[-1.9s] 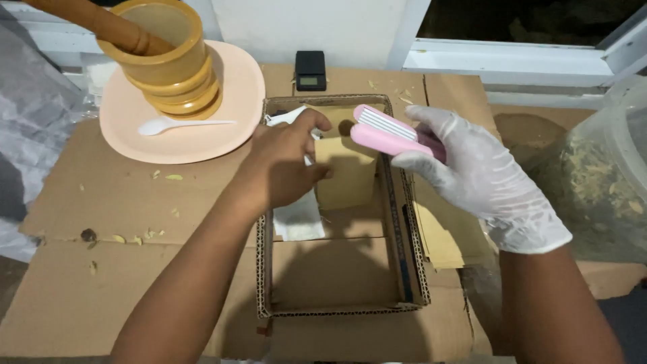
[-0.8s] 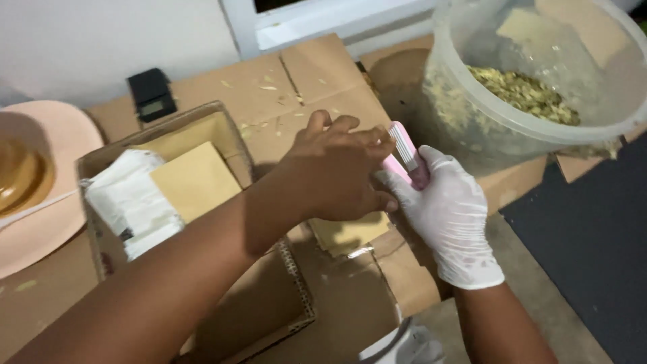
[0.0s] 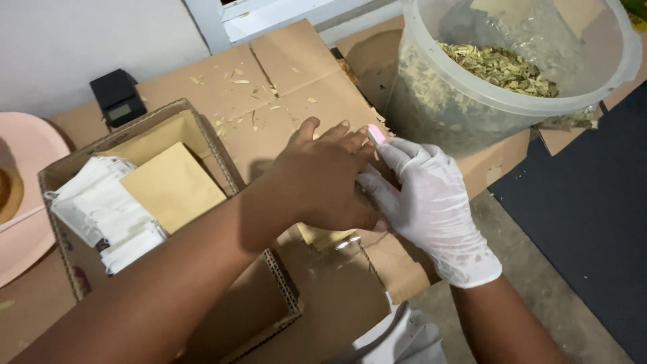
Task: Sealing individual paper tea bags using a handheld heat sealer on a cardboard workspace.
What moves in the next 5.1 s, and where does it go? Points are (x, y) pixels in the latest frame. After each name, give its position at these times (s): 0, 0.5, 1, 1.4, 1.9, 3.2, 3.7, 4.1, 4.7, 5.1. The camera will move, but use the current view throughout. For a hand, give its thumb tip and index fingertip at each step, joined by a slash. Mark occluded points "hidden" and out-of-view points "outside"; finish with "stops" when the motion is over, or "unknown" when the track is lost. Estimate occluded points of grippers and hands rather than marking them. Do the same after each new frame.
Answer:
pink handheld heat sealer: (380, 140) (346, 177) stops
brown kraft paper pouch: (174, 187) (174, 187) (174, 187) (174, 187) (152, 188) (171, 168) (159, 159) (151, 161) (161, 154) (170, 154)
left hand: (389, 229)/(379, 153) (347, 238)/(327, 136) (133, 224)/(112, 174) (141, 226)/(114, 175) (134, 217)/(111, 169) (147, 165)/(158, 165) (121, 152)/(130, 156) (101, 153)/(113, 160) (116, 150)/(118, 152) (156, 161)/(131, 137)
right hand: (365, 178)/(371, 129) (330, 175)/(339, 122) (179, 192)/(148, 150) (196, 191)/(162, 149) (166, 183)/(160, 171) (150, 149)/(126, 139) (159, 137)/(140, 124) (161, 139)/(151, 127) (183, 131)/(179, 110) (189, 151)/(185, 120)

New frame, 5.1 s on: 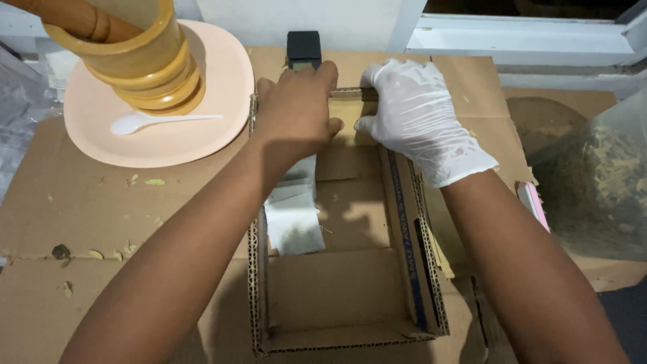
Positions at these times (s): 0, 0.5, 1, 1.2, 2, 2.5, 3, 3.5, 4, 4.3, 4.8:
pink handheld heat sealer: (533, 206) (533, 206) (533, 206) (533, 206) (533, 206) (533, 206) (533, 206) (544, 222) (555, 239) (535, 235) (553, 205)
white paper tea bag with string: hidden hidden (297, 215) (303, 212) (302, 208) (322, 222) (320, 203) stops
left hand: (335, 121)/(328, 91) (332, 132)/(320, 84) (294, 218)/(295, 190) (280, 211)/(277, 198) (283, 213)/(289, 208) (310, 219)/(315, 203) (305, 217)/(304, 191) (349, 227)/(346, 195) (532, 297)/(516, 228) (539, 312)/(539, 244) (534, 198)/(530, 206)
right hand: (361, 125)/(372, 97) (357, 129)/(370, 81) (316, 205)/(311, 192) (317, 224)/(328, 200) (309, 215)/(302, 190) (344, 209)/(327, 201) (330, 186)/(326, 163) (378, 199)/(378, 173) (552, 242)/(558, 206) (542, 270)/(561, 270) (588, 265)/(625, 199)

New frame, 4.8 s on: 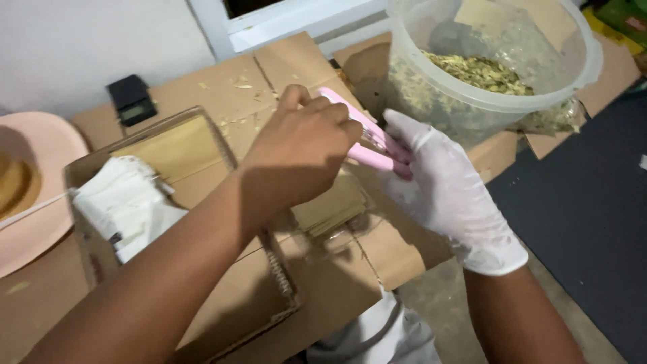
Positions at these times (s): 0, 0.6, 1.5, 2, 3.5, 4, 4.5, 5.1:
pink handheld heat sealer: (368, 140) (126, 174) (188, 177) (173, 174) (184, 178) (205, 183) (203, 188) (198, 186)
white paper tea bag with string: (162, 218) (162, 218) (185, 203) (184, 195) (189, 199) (184, 204) stops
left hand: (327, 144)/(339, 150) (155, 246)/(114, 227) (168, 201)/(153, 202) (180, 213)/(153, 192) (172, 208)/(152, 193) (155, 200)/(146, 207) (158, 198)/(161, 193) (152, 211)/(142, 183)
right hand: (388, 177)/(384, 114) (189, 179)/(131, 137) (219, 185)/(191, 149) (195, 179)/(186, 157) (217, 182)/(194, 155) (234, 186)/(210, 159) (231, 187)/(207, 170) (235, 182)/(202, 163)

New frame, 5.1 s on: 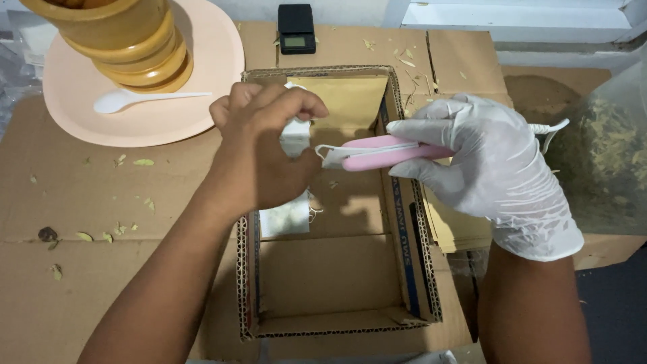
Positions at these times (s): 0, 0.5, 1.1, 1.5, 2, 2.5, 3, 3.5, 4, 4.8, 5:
pink handheld heat sealer: (390, 153) (390, 142) (369, 139) (364, 136) (355, 133) stops
left hand: (315, 152)/(325, 122) (334, 163)/(343, 138) (336, 162)/(326, 154) (338, 167)/(327, 141) (337, 153)/(335, 134) (335, 149)/(332, 129) (334, 152)/(330, 128) (337, 151)/(329, 129) (332, 153)/(325, 127) (329, 156)/(326, 125) (332, 154)/(324, 133)
right hand: (411, 162)/(389, 128) (403, 153)/(387, 115) (369, 161)/(370, 114) (365, 155)/(366, 111) (358, 149)/(367, 106) (357, 145)/(368, 106) (355, 146)/(364, 109) (356, 144)/(365, 110) (357, 147)/(364, 109) stops

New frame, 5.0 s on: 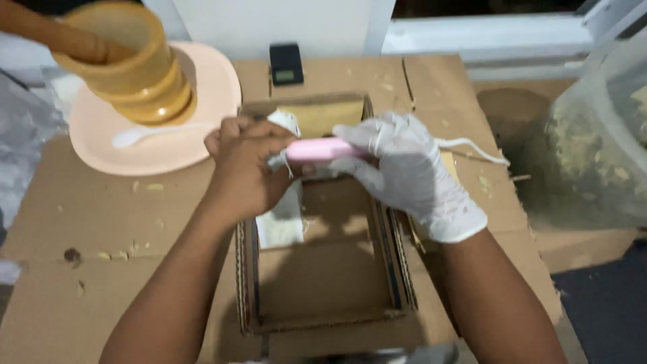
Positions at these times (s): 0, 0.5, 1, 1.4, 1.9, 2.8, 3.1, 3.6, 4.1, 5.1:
pink handheld heat sealer: (329, 151) (326, 152) (328, 151) (334, 153) (328, 152) (326, 147) (326, 147) (326, 148) (336, 156) (361, 125)
white paper tea bag with string: (321, 172) (320, 174) (319, 172) (323, 173) (322, 172) (320, 171) (320, 171) (320, 171) (328, 175) (306, 161)
left hand: (316, 169)/(308, 151) (314, 169)/(307, 150) (310, 169)/(302, 153) (318, 170)/(310, 155) (316, 168)/(308, 154) (315, 162)/(303, 149) (316, 162)/(304, 149) (316, 165)/(304, 151) (312, 188)/(309, 135) (299, 175)/(314, 129)
right hand: (333, 165)/(341, 129) (329, 166)/(340, 127) (334, 165)/(340, 144) (341, 167)/(348, 146) (331, 164)/(334, 133) (333, 158)/(331, 127) (334, 157)/(331, 126) (340, 158)/(333, 130) (349, 166)/(341, 135) (365, 143)/(365, 108)

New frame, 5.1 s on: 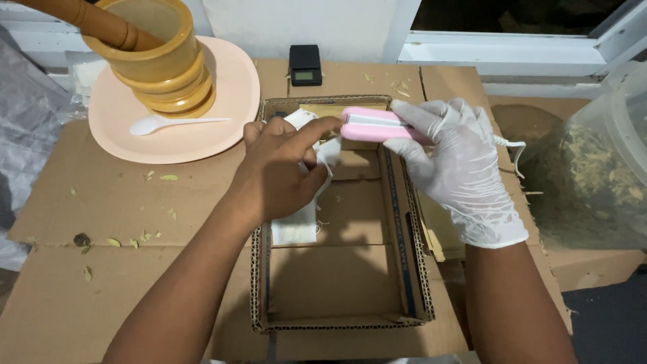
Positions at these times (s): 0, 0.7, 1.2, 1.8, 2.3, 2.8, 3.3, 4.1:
pink handheld heat sealer: (386, 126) (401, 111) (396, 112) (380, 125) (367, 151) (410, 145) (543, 177) (541, 195)
white paper tea bag with string: (327, 159) (321, 184) (327, 167) (320, 187) (325, 199) (325, 199) hidden hidden
left hand: (321, 172)/(339, 127) (321, 190)/(321, 185) (328, 206)/(333, 202) (314, 219)/(303, 223) (328, 175)/(319, 142) (367, 170)/(374, 114) (481, 199)/(506, 153) (445, 202)/(459, 157)
right hand: (388, 144)/(392, 110) (399, 127)/(413, 93) (398, 129)/(409, 93) (384, 143)/(392, 103) (372, 165)/(371, 126) (411, 180)/(415, 120) (512, 193)/(539, 166) (508, 193)/(521, 183)

